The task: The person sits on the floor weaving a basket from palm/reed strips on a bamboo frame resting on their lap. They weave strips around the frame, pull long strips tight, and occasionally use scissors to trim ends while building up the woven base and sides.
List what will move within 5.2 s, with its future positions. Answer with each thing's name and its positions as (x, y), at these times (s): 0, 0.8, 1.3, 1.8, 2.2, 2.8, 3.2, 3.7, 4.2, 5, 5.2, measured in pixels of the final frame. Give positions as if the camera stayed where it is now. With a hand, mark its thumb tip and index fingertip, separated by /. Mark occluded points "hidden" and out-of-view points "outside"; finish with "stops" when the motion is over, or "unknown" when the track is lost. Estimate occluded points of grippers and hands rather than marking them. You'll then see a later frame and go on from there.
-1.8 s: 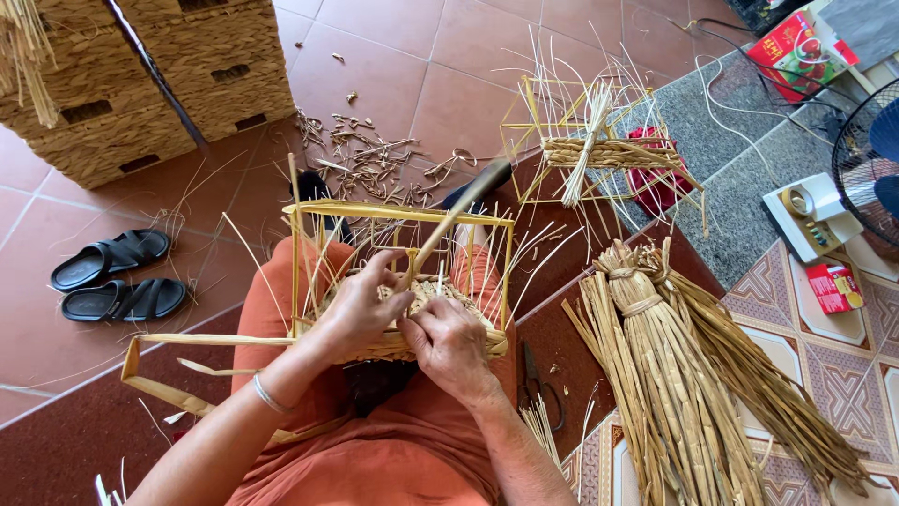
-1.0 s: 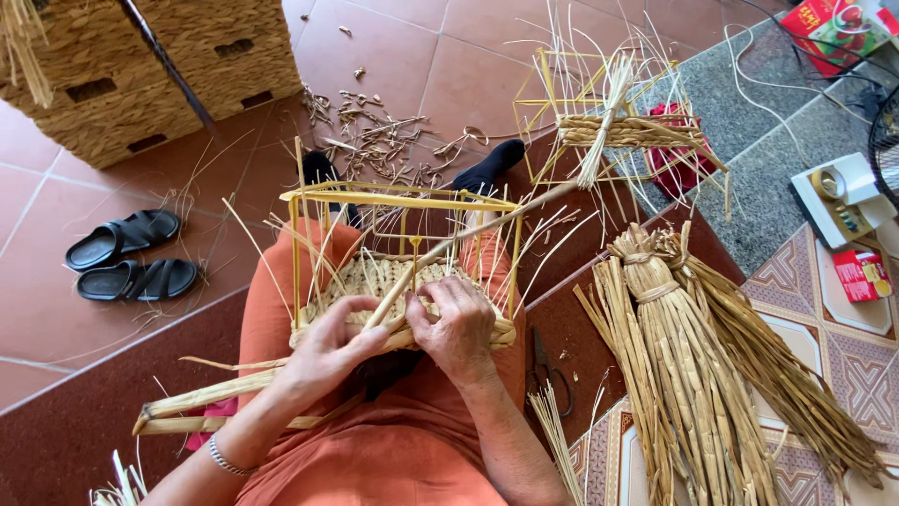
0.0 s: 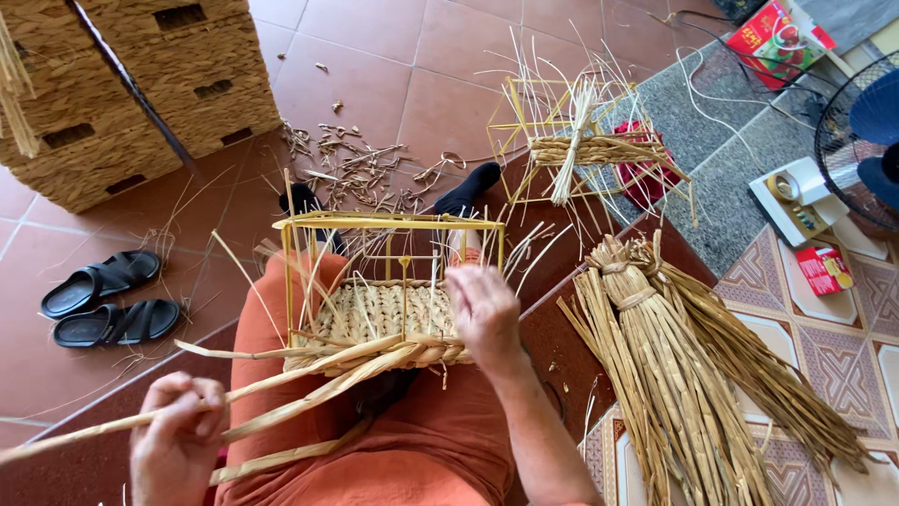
left hand: (175, 388)/(183, 379) (407, 218)/(413, 199) (417, 216)/(422, 212) (432, 213)/(416, 226) (412, 210)/(427, 195) (362, 208)/(358, 225) (369, 201)/(371, 202) (378, 218)/(383, 217) (338, 232)/(369, 202) (303, 368)/(299, 348) (302, 388)/(296, 386)
right hand: (447, 277)/(447, 273) (466, 221)/(466, 219) (454, 221)/(454, 206) (441, 211)/(433, 209) (434, 204)/(422, 198) (457, 216)/(455, 218) (459, 213)/(457, 210) (481, 218)/(484, 196) (494, 306)/(496, 313) (445, 330)/(442, 319) (403, 338)/(394, 321)

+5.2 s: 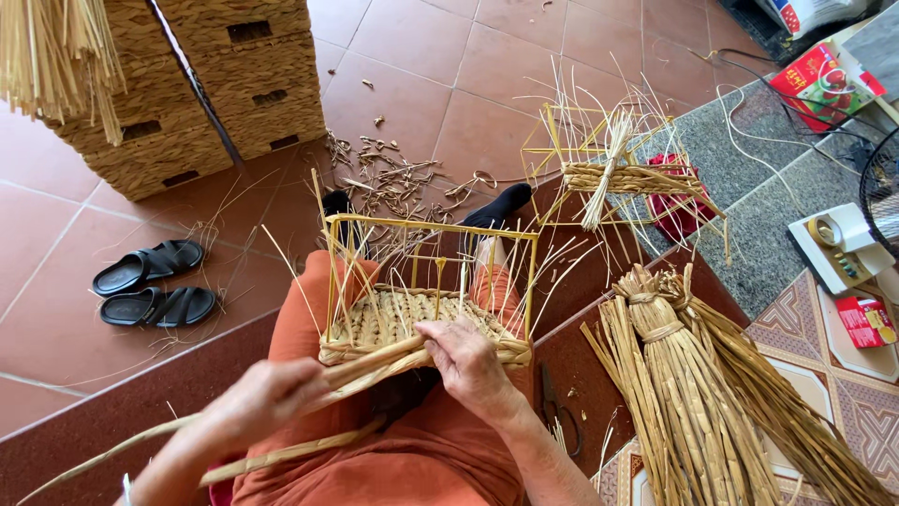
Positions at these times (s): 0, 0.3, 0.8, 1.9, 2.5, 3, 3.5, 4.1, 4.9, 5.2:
left hand: (322, 384)/(316, 381) (336, 391)/(331, 371) (330, 362)/(350, 335) (421, 371)/(428, 338) (347, 371)/(344, 365) (111, 329)/(107, 326) (291, 398)/(289, 374) (374, 404)/(371, 354) (386, 313)/(378, 316) (389, 344)/(394, 338)
right hand: (424, 345)/(417, 327) (427, 339)/(418, 321) (418, 336)/(417, 324) (414, 331)/(412, 327) (406, 328)/(419, 333) (407, 324)/(426, 291) (411, 322)/(410, 306) (415, 339)/(400, 322) (418, 333)/(413, 328) (409, 333)/(399, 325)

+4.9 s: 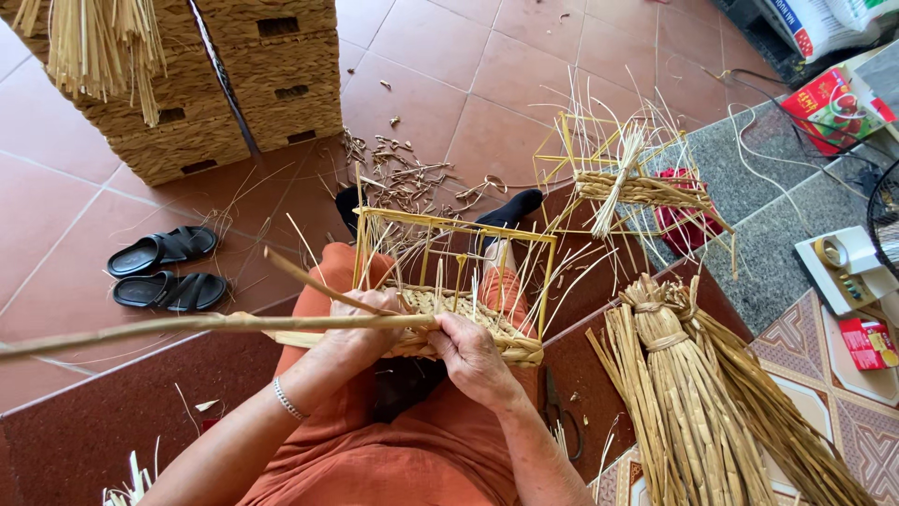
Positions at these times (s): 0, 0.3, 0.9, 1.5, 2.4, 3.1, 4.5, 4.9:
left hand: (396, 312)/(389, 315) (400, 342)/(405, 336) (352, 339)/(355, 317) (379, 350)/(362, 326) (357, 407)/(353, 384) (364, 347)/(371, 326) (346, 325)/(341, 283) (342, 337)/(341, 342)
right hand: (429, 332)/(424, 328) (420, 332)/(411, 324) (396, 339)/(403, 332) (410, 341)/(410, 334) (382, 339)/(381, 330) (400, 337)/(398, 327) (384, 340)/(383, 325) (400, 313)/(401, 319)

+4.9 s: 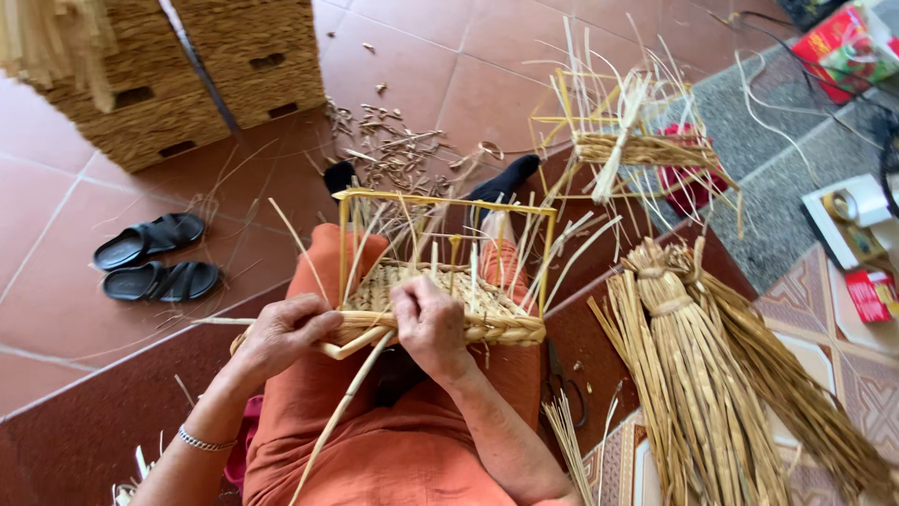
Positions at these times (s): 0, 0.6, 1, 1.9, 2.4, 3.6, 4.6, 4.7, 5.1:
partly woven basket on yellow frame: (441, 274) (441, 274) (452, 270) (454, 268) (453, 269) (457, 265) stops
left hand: (337, 319)/(337, 323) (348, 342)/(336, 328) (357, 339)/(355, 291) (380, 294)/(375, 284) (355, 310)/(342, 296) (348, 344)/(342, 332) (196, 314)/(169, 312) (111, 266)/(78, 261) (346, 273)/(349, 256)
right hand: (394, 292)/(396, 297) (382, 314)/(387, 307) (392, 324)/(397, 320) (381, 307)/(387, 296) (378, 304)/(378, 297) (364, 309)/(359, 298) (366, 305)/(367, 302) (373, 293)/(373, 293) (379, 276)/(379, 260)

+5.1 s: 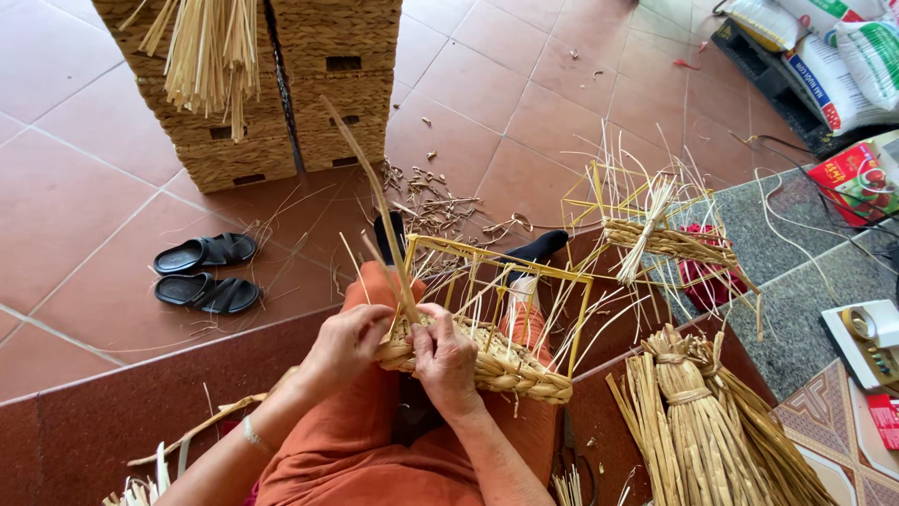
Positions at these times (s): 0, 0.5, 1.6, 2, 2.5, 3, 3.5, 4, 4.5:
partly woven basket on yellow frame: (485, 323) (482, 326) (440, 342) (408, 334) (408, 334) (442, 332) (449, 332) (443, 326) (455, 331)
black metal scissors: (572, 458) (572, 458) (572, 458) (572, 458) (572, 458) (572, 458) (575, 489) (529, 433) (536, 446)
small bundle of thin pale strips: (567, 488) (567, 488) outside outside outside outside stops
left hand: (389, 317)/(394, 302) (396, 307)/(410, 294) (221, 314)/(237, 326) (264, 328)/(276, 327) (331, 364)/(334, 355) (387, 375)/(394, 365) (469, 403)/(479, 379) (477, 377)/(477, 371) (458, 411)/(465, 402)
right hand: (417, 325)/(420, 310) (372, 360)/(394, 350) outside outside outside (552, 488)/(567, 459) (550, 490)/(580, 462) (502, 453)/(534, 409) (511, 470)/(528, 423)

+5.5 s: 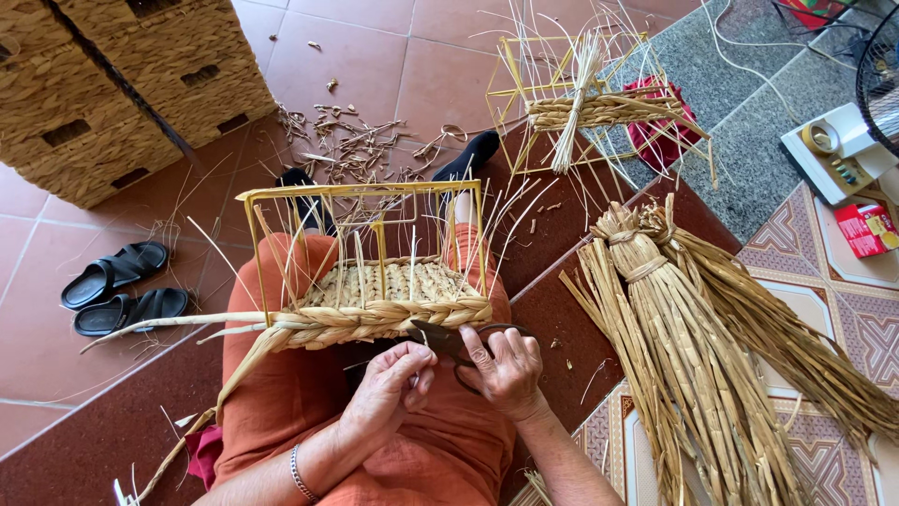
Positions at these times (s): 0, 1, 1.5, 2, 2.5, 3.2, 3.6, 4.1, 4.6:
black metal scissors: (464, 347) (505, 368) (491, 368) (475, 360) (466, 349) (453, 347) (418, 349) (420, 354) (427, 366)
left hand: (424, 352)/(429, 364) (431, 379)/(430, 374) (416, 348)/(419, 352) (423, 351)/(424, 360) (382, 337)/(391, 341) (383, 342)/(387, 345) (373, 349)/(374, 356) (369, 351)/(368, 359) (389, 368)/(389, 390)
right hand: (453, 365)/(465, 324) (491, 387)/(487, 337) (479, 385)/(472, 351) (454, 374)/(460, 357) (456, 359)/(448, 337) (440, 356)/(435, 347) (403, 358)/(407, 355) (413, 358)/(402, 352) (423, 379)/(412, 370)

